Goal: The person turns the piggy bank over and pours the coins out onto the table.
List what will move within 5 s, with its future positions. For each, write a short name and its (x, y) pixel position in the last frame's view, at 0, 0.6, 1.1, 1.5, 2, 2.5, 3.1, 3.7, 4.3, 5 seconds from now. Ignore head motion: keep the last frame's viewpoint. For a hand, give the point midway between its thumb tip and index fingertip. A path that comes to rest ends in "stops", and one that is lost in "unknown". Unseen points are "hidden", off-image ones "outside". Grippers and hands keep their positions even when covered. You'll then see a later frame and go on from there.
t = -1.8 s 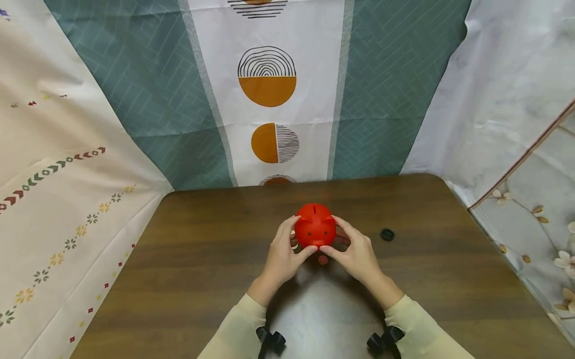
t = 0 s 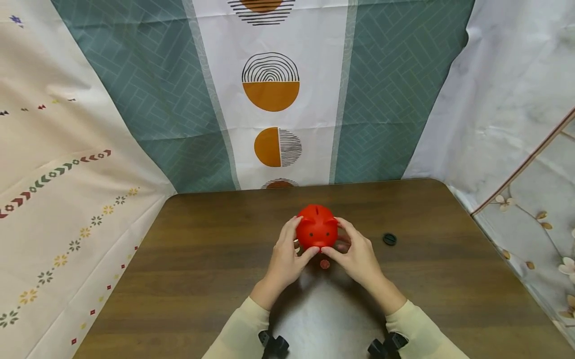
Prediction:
red piggy bank: (317, 226) (317, 221) (318, 226) (316, 224) (301, 227) (279, 229) (260, 234) (254, 239) stops
left hand: (308, 234) (308, 233) (309, 234) (307, 231) (291, 233) (267, 238) (248, 244) (242, 248) stops
right hand: (325, 235) (325, 234) (325, 235) (325, 233) (311, 235) (286, 238) (267, 243) (259, 247) stops

